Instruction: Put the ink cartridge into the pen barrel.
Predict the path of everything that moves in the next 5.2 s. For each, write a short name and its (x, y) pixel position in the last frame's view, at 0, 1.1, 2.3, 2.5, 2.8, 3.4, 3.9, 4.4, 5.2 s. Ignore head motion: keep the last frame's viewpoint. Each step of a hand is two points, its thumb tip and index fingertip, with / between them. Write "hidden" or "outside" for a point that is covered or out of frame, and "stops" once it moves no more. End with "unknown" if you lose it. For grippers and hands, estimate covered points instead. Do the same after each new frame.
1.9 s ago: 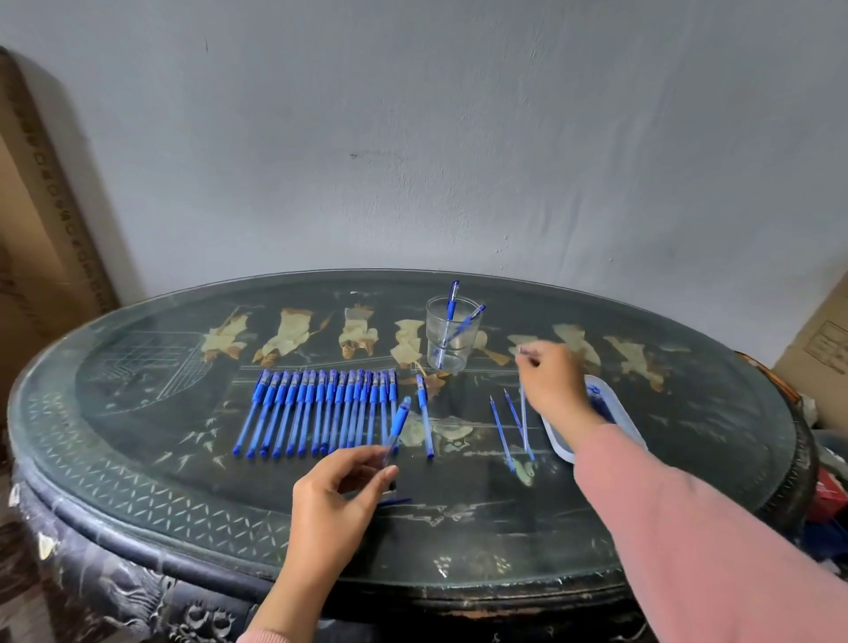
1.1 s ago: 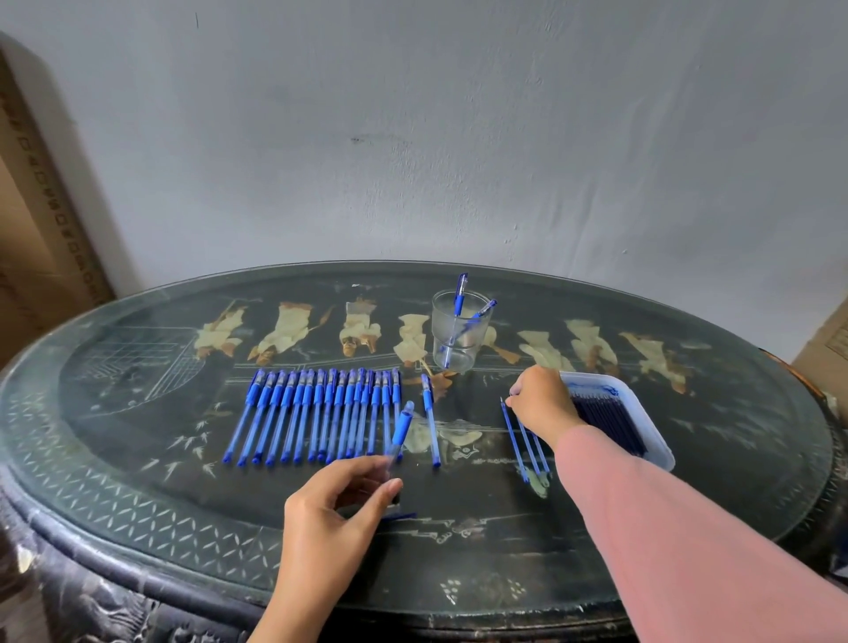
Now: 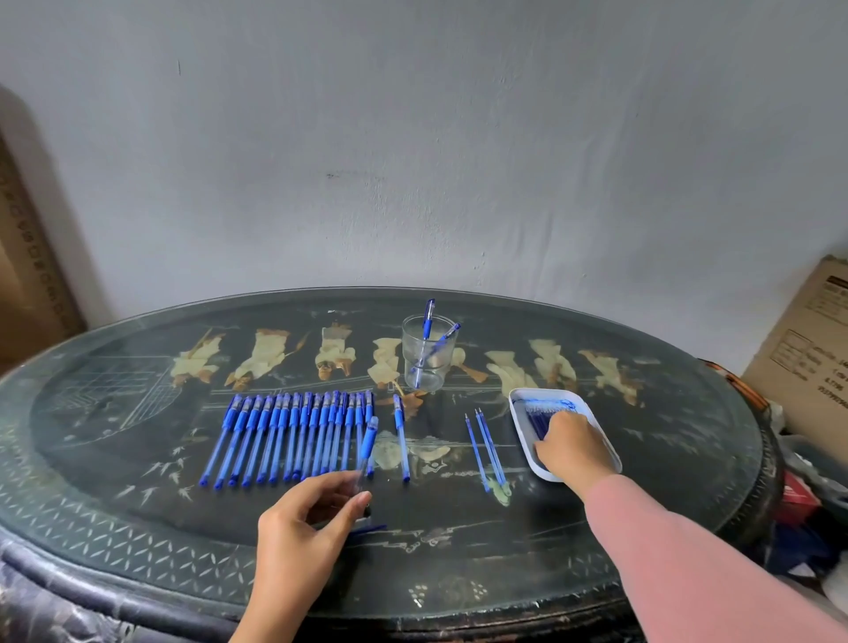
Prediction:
blue pen with clear barrel: (364, 453) (362, 459) (358, 457) (350, 455) (335, 451) (340, 453) (348, 457) stops
dark blue ink cartridge: hidden (437, 362) (373, 373) (354, 402) (338, 410) hidden hidden hidden hidden
small metal pen tip: hidden hidden (365, 513) (365, 513) (370, 486) (380, 431) (357, 409) hidden hidden
left hand: (368, 512)/(361, 485) (368, 508)/(360, 483) (363, 503)/(355, 477) (357, 498)/(348, 475) (346, 491)/(335, 472) (344, 492)/(337, 471) (347, 497)/(344, 474) stops
right hand: (551, 440)/(552, 448) (431, 388)/(426, 382) (367, 415)/(363, 413) (364, 425)/(356, 418) (384, 503)/(360, 493) (385, 438)/(376, 434) (368, 405)/(358, 402) (350, 423)/(367, 422) (354, 424)/(360, 418)

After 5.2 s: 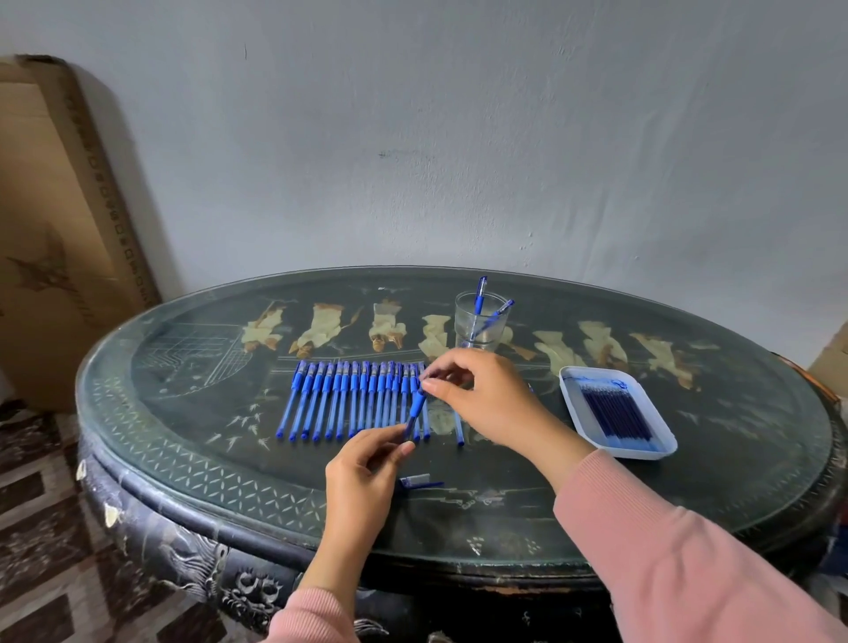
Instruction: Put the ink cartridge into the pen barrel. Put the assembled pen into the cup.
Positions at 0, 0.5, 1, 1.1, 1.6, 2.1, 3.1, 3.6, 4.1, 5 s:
blue pen with clear barrel: (412, 419) (412, 417) (411, 417) (411, 416) (408, 419) (384, 407) (411, 412) (415, 414) (413, 419) (507, 305)
clear pen cap with blue clip: (420, 483) (420, 483) (420, 483) (420, 483) (420, 483) (420, 483) (461, 347) (434, 362) (425, 375) (549, 262)
left hand: (409, 452)/(408, 432) (408, 453)/(406, 433) (407, 453)/(406, 433) (406, 453)/(404, 435) (405, 455)/(403, 437) (388, 441)/(386, 426) (407, 451)/(406, 433) (410, 454)/(409, 435) (409, 457)/(409, 441) (407, 448)/(408, 430)
right hand: (421, 385)/(425, 380) (420, 386)/(418, 366) (413, 385)/(423, 374) (419, 386)/(410, 368) (416, 388)/(432, 395) (428, 448)/(422, 432) (455, 358)/(458, 352) (423, 372)/(432, 371) (415, 389)/(426, 389) (543, 277)/(561, 253)

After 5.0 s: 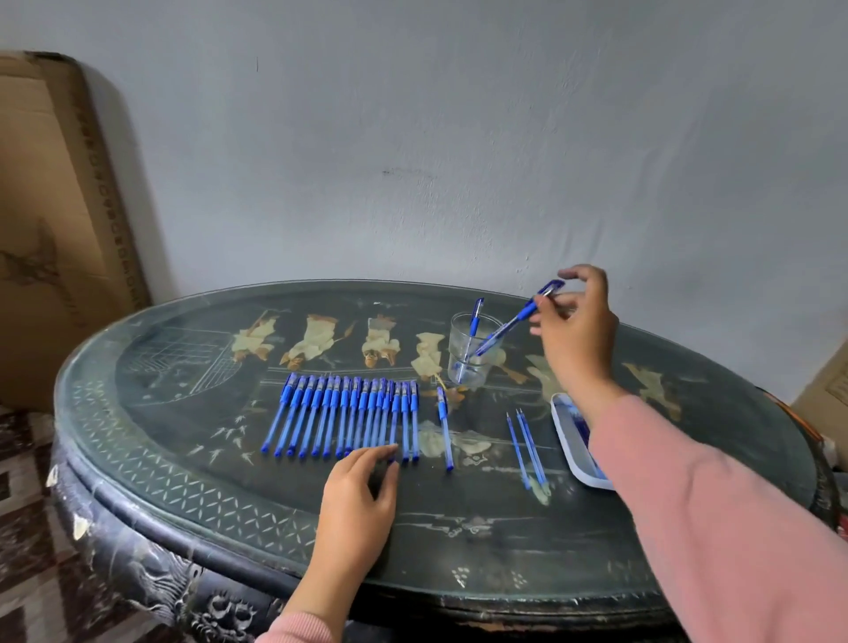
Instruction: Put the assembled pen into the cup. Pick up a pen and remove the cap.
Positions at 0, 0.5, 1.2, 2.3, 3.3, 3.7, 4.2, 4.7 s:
blue pen with clear barrel: (504, 330) (484, 340) (481, 350) stops
clear pen cap with blue clip: (547, 290) (513, 303) hidden hidden hidden hidden hidden hidden
blue pen with clear barrel: (445, 428) (445, 428) (445, 428) (484, 467) (486, 504) stops
clear pen cap with blue clip: (440, 394) (440, 394) (440, 394) (430, 436) (413, 481) (411, 476) stops
left hand: (395, 470)/(398, 451) (392, 474)/(402, 464) (390, 473)/(401, 459) (405, 472)/(404, 435) (423, 486)/(424, 486) (417, 478)/(417, 485) (415, 475)/(414, 488) (414, 472)/(410, 491)
right hand: (540, 304)/(559, 281) (511, 306)/(521, 302) (468, 388)/(472, 394) (484, 485)/(485, 486) (447, 498)/(440, 491) stops

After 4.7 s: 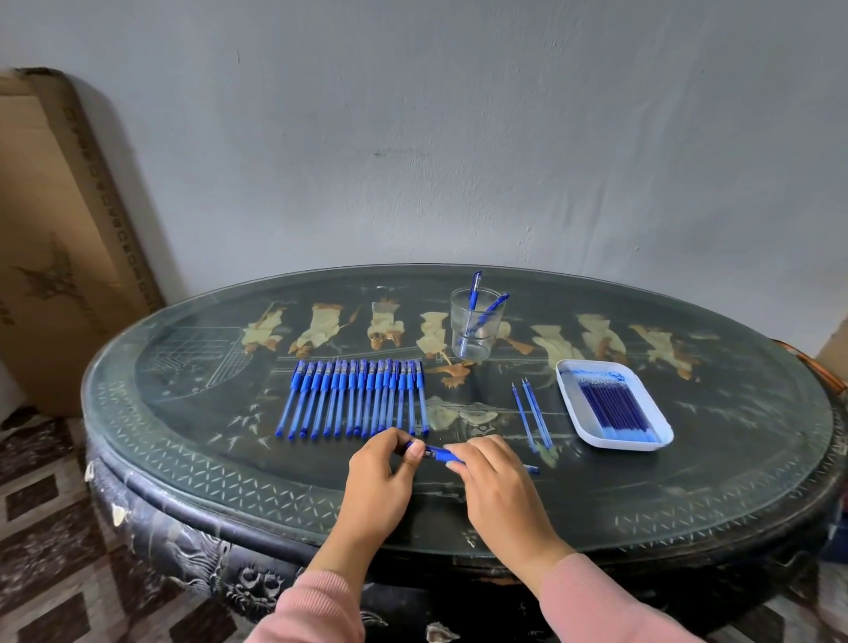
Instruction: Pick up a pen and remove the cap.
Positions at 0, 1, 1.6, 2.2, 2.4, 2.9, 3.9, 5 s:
blue pen with clear barrel: (462, 459) (465, 461) (495, 453) (487, 455) (485, 456) (483, 457) (474, 464) (471, 462)
clear pen cap with blue clip: (415, 447) (419, 448) (395, 435) (398, 446) (390, 453) (393, 455) hidden hidden
small metal pen tip: hidden hidden hidden (447, 440) (445, 442) (445, 444) (438, 459) (438, 455)
left hand: (420, 445)/(417, 462) (431, 450)/(434, 455) (392, 428)/(396, 466) (406, 452)/(398, 444) (395, 455)/(392, 443) (395, 464)/(390, 454) (432, 465)/(434, 462) (434, 452)/(437, 444)
right hand: (455, 463)/(448, 457) (451, 468)/(451, 454) (478, 451)/(474, 452) (471, 454)/(473, 455) (471, 454)/(472, 456) (470, 454)/(472, 458) (456, 468)/(458, 472) (460, 461)/(458, 462)

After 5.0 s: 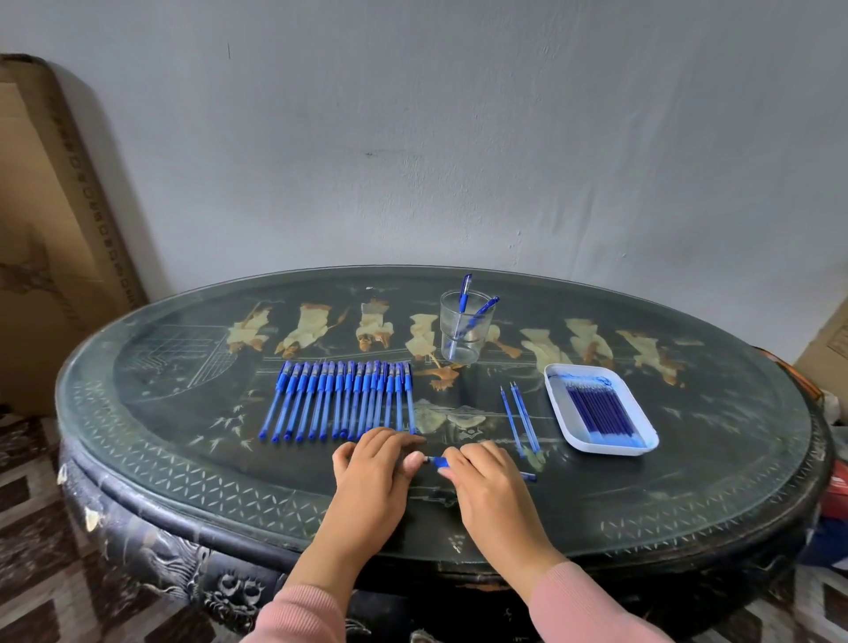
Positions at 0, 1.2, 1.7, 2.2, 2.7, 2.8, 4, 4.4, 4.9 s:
blue pen with clear barrel: (458, 467) (458, 465) (456, 465) (459, 464) (464, 456) (465, 455) (461, 444) stops
small metal pen tip: (425, 459) (425, 460) (423, 458) (410, 455) (397, 452) hidden hidden hidden hidden
pale blue ink cartridge: hidden hidden hidden hidden (430, 443) (431, 443) (477, 393) (479, 386) (484, 376)
left hand: (421, 456)/(424, 448) (424, 458)/(423, 439) (424, 450)/(419, 460) (406, 451)/(409, 465) (393, 467)/(401, 460) (400, 473)/(410, 464) (459, 484)/(452, 456) (447, 482)/(448, 464) (445, 484)/(448, 461)
right hand: (447, 466)/(446, 467) (443, 466)/(443, 461) (442, 469)/(441, 462) (445, 467)/(442, 458) (460, 469)/(451, 443) (461, 469)/(452, 444) (466, 422)/(468, 411) (460, 415)/(461, 409) (493, 351)/(486, 355)

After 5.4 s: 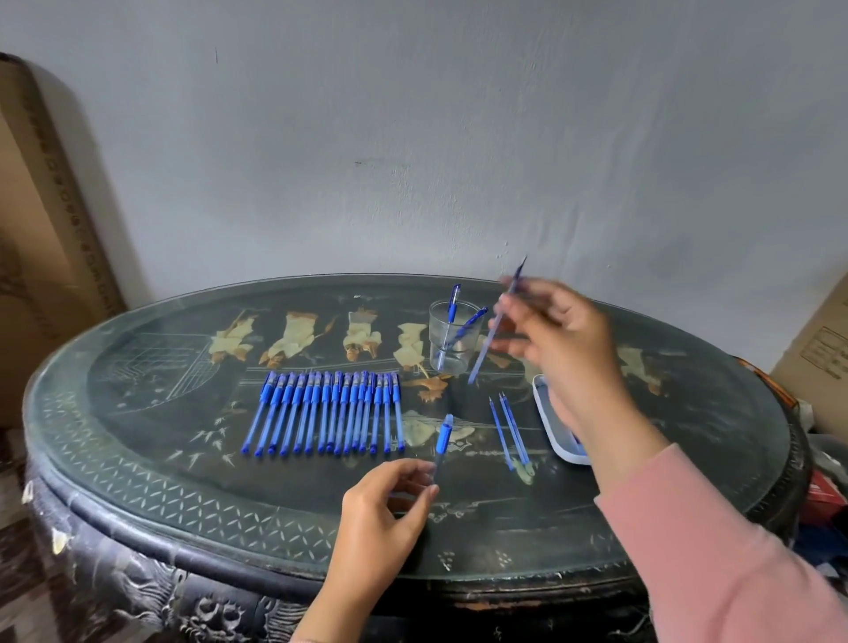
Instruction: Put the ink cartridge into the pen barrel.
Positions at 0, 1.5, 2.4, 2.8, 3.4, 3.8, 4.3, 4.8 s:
pale blue ink cartridge: (497, 322) (502, 435) (512, 431) (512, 431) hidden hidden hidden hidden
dark blue ink cartridge: hidden hidden hidden hidden (483, 349) (464, 348) (446, 356) (439, 414)
right hand: (502, 309)/(502, 290) (496, 412)/(501, 423) (581, 441)/(585, 434) (593, 439)/(593, 434) (477, 376)/(473, 377) (458, 377)/(456, 377) (441, 399)/(445, 400) (441, 420)/(442, 415)

